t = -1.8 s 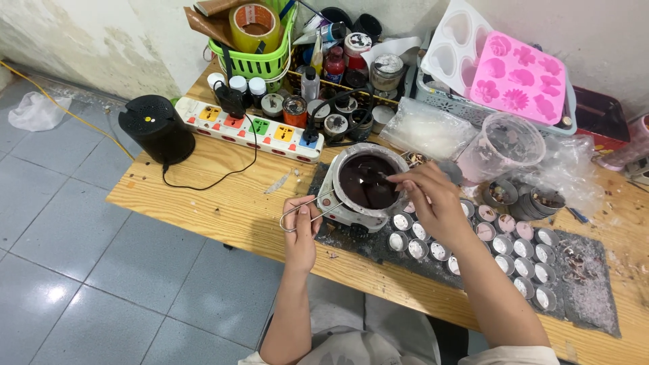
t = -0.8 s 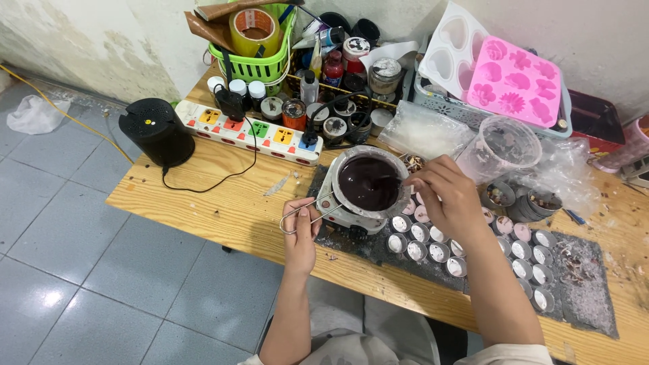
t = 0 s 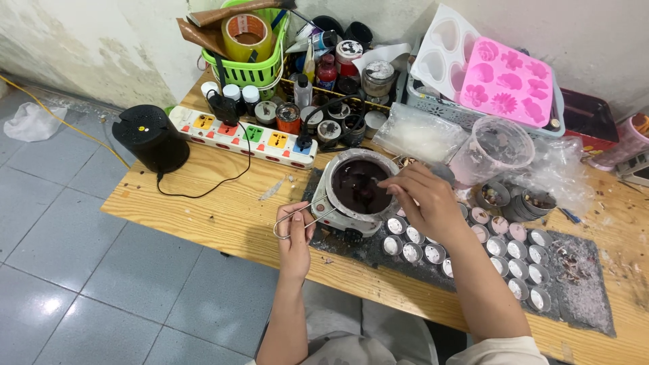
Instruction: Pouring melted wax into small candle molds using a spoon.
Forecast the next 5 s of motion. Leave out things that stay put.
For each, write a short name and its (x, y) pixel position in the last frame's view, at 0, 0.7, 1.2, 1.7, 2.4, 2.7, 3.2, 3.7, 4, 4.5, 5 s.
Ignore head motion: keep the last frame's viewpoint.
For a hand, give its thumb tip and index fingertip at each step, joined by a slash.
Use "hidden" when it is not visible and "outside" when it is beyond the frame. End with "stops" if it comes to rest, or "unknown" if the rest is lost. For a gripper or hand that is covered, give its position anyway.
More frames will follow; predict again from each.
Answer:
metal spoon: (379, 184) (388, 181) (387, 182) (385, 177) (385, 175) (389, 189) (392, 212) (391, 218) (392, 218) (393, 217) (395, 200)
right hand: (392, 185)/(386, 183) (409, 164)/(397, 172) (426, 154)/(407, 166) (427, 154)/(409, 163) (434, 152)/(415, 162) (432, 173)/(416, 180) (422, 229)/(413, 225) (421, 245)/(412, 238) (424, 246)/(414, 239) (426, 247)/(418, 238) (447, 206)/(428, 208)

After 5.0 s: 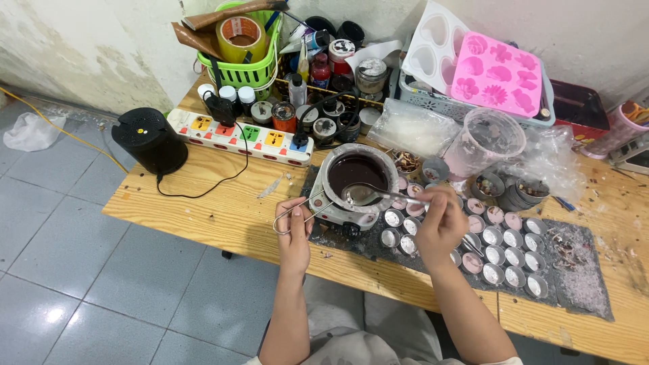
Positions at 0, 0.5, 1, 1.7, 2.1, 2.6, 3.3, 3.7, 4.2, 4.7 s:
metal spoon: (386, 194) (434, 202) (611, 268) (477, 203) (378, 179) (378, 176) (387, 181) (381, 181) (387, 177) (388, 178)
right hand: (437, 198)/(419, 201) (492, 210)/(468, 210) outside/(639, 303) (532, 235)/(516, 226) (382, 182)/(386, 182) (409, 153)/(393, 163) (403, 166)/(393, 174) (416, 156)/(400, 167) (429, 152)/(412, 163) (432, 152)/(415, 164)

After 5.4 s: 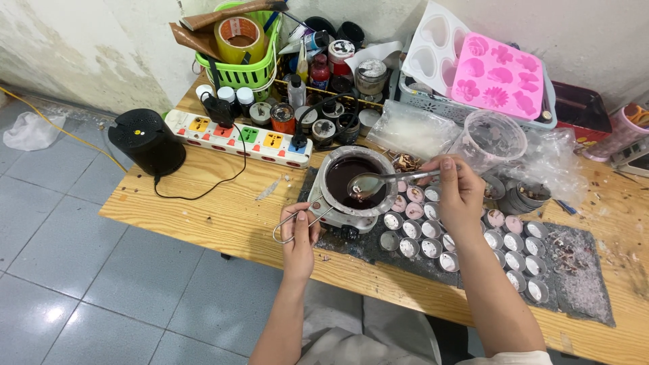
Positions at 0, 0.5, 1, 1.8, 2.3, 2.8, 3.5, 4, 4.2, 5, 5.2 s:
metal spoon: (396, 176) (398, 172) (393, 191) (393, 211) (392, 211) (394, 211) (407, 190) (607, 263) (637, 293) (414, 178) (393, 183)
right hand: (445, 162)/(428, 168) (452, 158)/(432, 165) (434, 182)/(418, 188) (425, 230)/(415, 223) (417, 245)/(410, 229) (426, 234)/(417, 222) (463, 184)/(442, 187) outside/(625, 299) outside/(636, 314) (432, 202)/(431, 194) (402, 193)/(402, 188)

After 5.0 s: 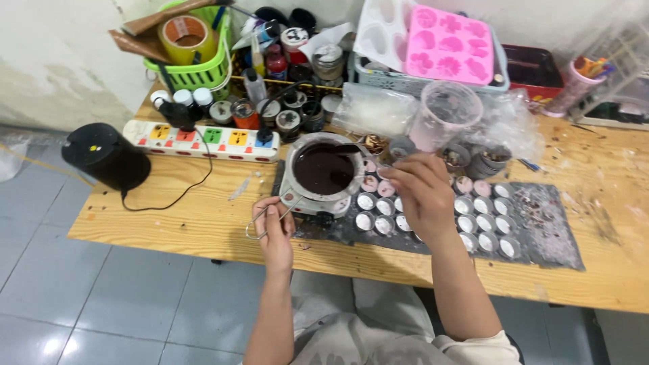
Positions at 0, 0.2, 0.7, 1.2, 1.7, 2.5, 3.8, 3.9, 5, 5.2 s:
metal spoon: (369, 157) (353, 166) (349, 173) (353, 172) (358, 171) (361, 176) (369, 186) (369, 186) (371, 182) (365, 183)
right hand: (389, 179)/(387, 171) (362, 174)/(361, 169) (387, 149)/(372, 160) (395, 144)/(380, 155) (396, 151)/(383, 161) (395, 172)/(388, 176) (411, 214)/(401, 199) (413, 216)/(402, 201) (408, 214)/(401, 199) (398, 212)/(392, 199)

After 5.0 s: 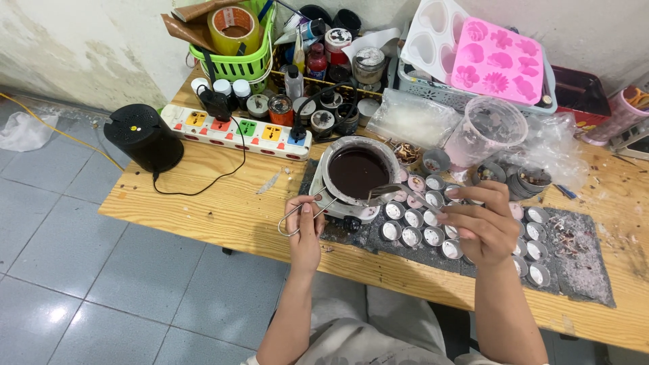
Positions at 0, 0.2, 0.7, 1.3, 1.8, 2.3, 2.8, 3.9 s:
metal spoon: (413, 195) (406, 195) (410, 198) (421, 197) (429, 200) (396, 180) (395, 170) (395, 170)
metal tweezers: (470, 232) (470, 232) (470, 232) (470, 232) (470, 232) (470, 232) (462, 222) (416, 217)
right hand: (455, 233)/(444, 215) (443, 230)/(435, 215) (453, 242)/(440, 220) (469, 241)/(456, 222) (482, 244)/(467, 225) (409, 171)/(406, 168) (457, 217)/(467, 211) (415, 215)/(413, 208)

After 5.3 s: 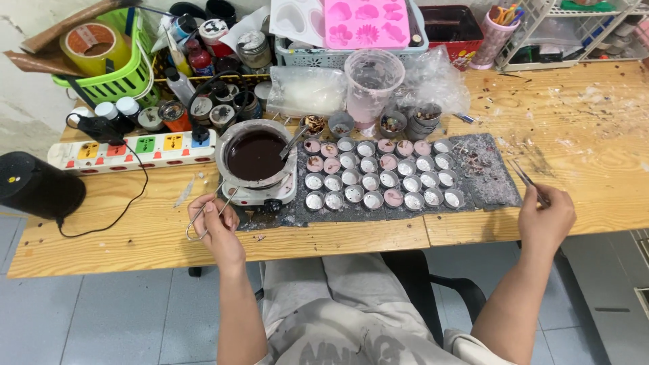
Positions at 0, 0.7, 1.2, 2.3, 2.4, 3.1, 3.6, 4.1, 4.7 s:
metal spoon: (291, 144) (291, 144) (282, 153) (277, 127) (275, 130) (281, 144) (291, 156) (296, 161) (279, 145)
metal tweezers: (529, 182) (372, 170) (367, 174) stops
right hand: (533, 191)/(535, 190) (374, 175)/(379, 163) (283, 149)/(277, 147) (294, 106)/(286, 110) (284, 122)/(276, 121) (301, 109)/(291, 120) (295, 147)/(289, 150) (322, 136)/(310, 143) (289, 149)/(284, 149)

